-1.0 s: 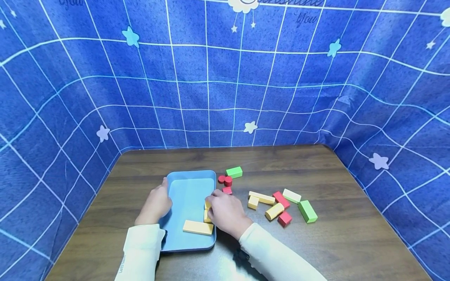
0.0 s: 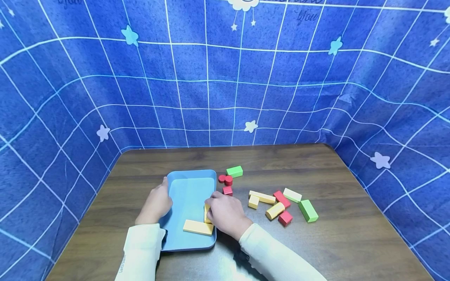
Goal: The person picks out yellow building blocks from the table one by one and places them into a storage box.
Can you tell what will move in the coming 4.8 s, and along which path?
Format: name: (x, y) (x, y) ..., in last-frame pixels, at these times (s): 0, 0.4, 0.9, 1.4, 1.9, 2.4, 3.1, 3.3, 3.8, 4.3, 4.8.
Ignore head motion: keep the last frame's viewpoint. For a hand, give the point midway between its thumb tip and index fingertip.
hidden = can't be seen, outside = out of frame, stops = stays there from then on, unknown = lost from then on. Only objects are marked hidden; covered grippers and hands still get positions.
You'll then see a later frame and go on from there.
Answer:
right hand: (203, 207) (203, 207) (207, 207) (210, 201) (220, 201) (231, 203) (241, 206) (242, 204) (244, 203) (244, 206) (241, 206)

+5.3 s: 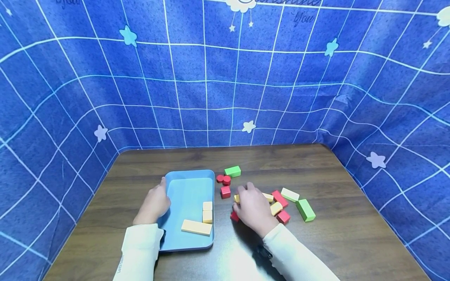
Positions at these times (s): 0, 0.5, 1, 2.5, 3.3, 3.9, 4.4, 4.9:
small yellow cube: (238, 199) (233, 199) (226, 201) (212, 215) (209, 222) (209, 224) (209, 229) (208, 230)
right hand: (231, 199) (224, 199) (216, 204) (203, 220) (199, 228) (199, 230) (198, 235) (199, 237)

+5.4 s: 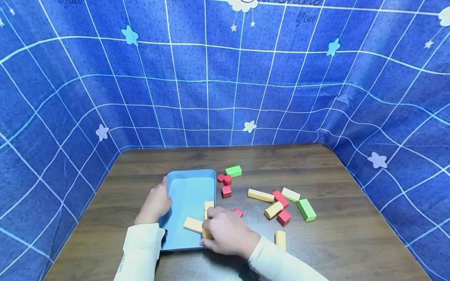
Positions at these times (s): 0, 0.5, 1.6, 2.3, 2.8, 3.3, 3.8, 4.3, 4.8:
right hand: (200, 240) (199, 241) (199, 237) (201, 227) (204, 222) (205, 217) (210, 211) (216, 206) (222, 203)

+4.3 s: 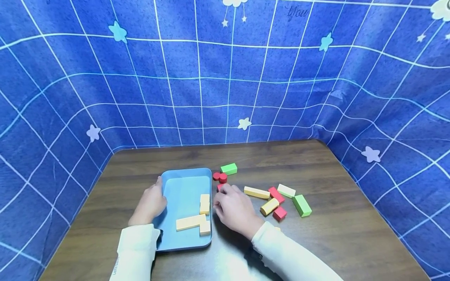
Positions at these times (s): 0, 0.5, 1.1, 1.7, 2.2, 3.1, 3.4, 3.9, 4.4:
right hand: (212, 206) (217, 202) (222, 201) (226, 200) (229, 199) (234, 195) (235, 195) (237, 197) (238, 198)

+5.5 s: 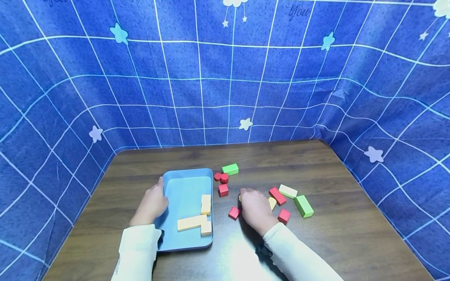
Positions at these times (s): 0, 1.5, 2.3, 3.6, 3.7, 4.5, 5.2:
long yellow block: (241, 197) (228, 202) (217, 208) (205, 215) (205, 215) (198, 220) (192, 224)
right hand: (240, 201) (223, 205) (212, 211) (201, 217) (200, 218) (195, 222) (189, 227)

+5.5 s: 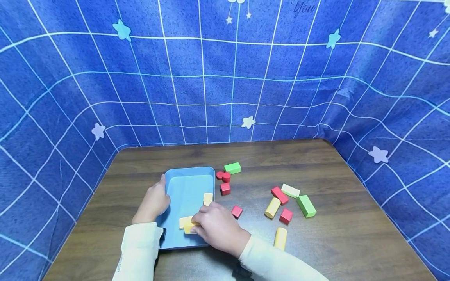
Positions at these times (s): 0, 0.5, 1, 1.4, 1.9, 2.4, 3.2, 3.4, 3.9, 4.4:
long yellow block: (191, 227) (189, 234) (189, 239) (188, 240) (189, 239) (189, 239) (194, 238) stops
right hand: (188, 229) (186, 232) (186, 236) (187, 236) (187, 236) (188, 236) (192, 233) (193, 228) (212, 213) (228, 205)

